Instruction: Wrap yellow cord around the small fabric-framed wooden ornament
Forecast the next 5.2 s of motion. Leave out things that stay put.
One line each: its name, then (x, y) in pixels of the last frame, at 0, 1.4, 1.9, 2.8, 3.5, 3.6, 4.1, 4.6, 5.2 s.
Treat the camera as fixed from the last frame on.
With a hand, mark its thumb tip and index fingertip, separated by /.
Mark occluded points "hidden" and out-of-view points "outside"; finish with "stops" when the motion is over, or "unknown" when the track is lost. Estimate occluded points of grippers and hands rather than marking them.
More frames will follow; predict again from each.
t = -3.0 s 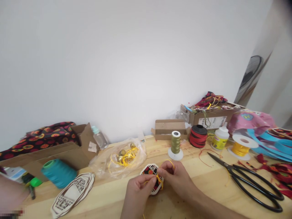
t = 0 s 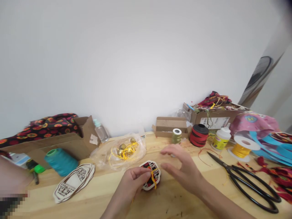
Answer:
small wooden lattice ornament with fabric center: (151, 175) (147, 171) (147, 169) (147, 168) (148, 167) stops
yellow cord: (154, 179) (150, 175) (151, 172) (153, 174) (152, 172) stops
left hand: (154, 172)/(154, 172) (151, 172)/(152, 179) (153, 172)/(155, 181) (154, 173)/(157, 171) (155, 175)/(153, 171) (155, 175)/(152, 172) (154, 174)/(150, 169) stops
right hand: (163, 162)/(162, 156) (154, 186)/(144, 168) (156, 179)/(148, 171) (158, 175)/(150, 173) (157, 175)/(152, 174) (157, 175)/(154, 176) stops

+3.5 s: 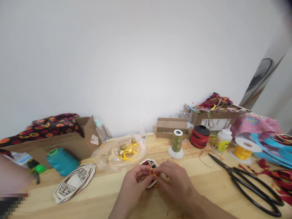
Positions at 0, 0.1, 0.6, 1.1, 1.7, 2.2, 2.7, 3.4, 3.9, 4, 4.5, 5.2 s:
right hand: (158, 176)/(153, 176) (158, 176)/(155, 177) (159, 177)/(154, 177) (158, 174)/(153, 178) (159, 175)/(155, 178) (172, 178)/(171, 177) (193, 148)/(197, 174) (157, 172)/(155, 178) (158, 170)/(154, 176) (158, 170)/(154, 176) (159, 167)/(157, 174) (164, 159)/(165, 166)

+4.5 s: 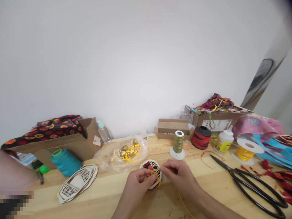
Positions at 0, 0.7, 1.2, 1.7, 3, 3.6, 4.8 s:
left hand: (160, 177)/(159, 177) (159, 175)/(158, 176) (159, 174)/(158, 176) (156, 175)/(158, 177) (161, 177)/(160, 176) (157, 174)/(160, 177) (152, 169)/(155, 172)
right hand: (161, 168)/(159, 174) (166, 160)/(167, 166) (165, 160)/(163, 159) (159, 172)/(157, 175) (160, 174)/(158, 179) (161, 170)/(160, 176) (159, 176)/(155, 174)

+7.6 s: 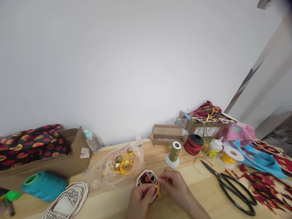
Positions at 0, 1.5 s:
right hand: (159, 178)/(157, 183) (159, 184)/(159, 190)

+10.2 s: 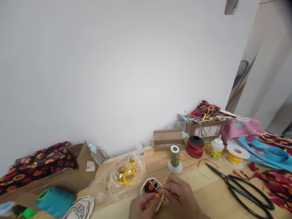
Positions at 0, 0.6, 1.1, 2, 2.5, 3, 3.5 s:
left hand: (161, 197)/(161, 196) (162, 199)/(163, 202) (162, 203)/(163, 205) (158, 197)/(160, 197) (158, 195)/(159, 199) (159, 197)/(160, 195) (162, 200)/(163, 204)
right hand: (163, 188)/(161, 193) (167, 184)/(166, 189) (166, 177)/(167, 186) (159, 191)/(159, 196) (160, 193)/(158, 196) (160, 190)/(160, 195) (162, 186)/(163, 194)

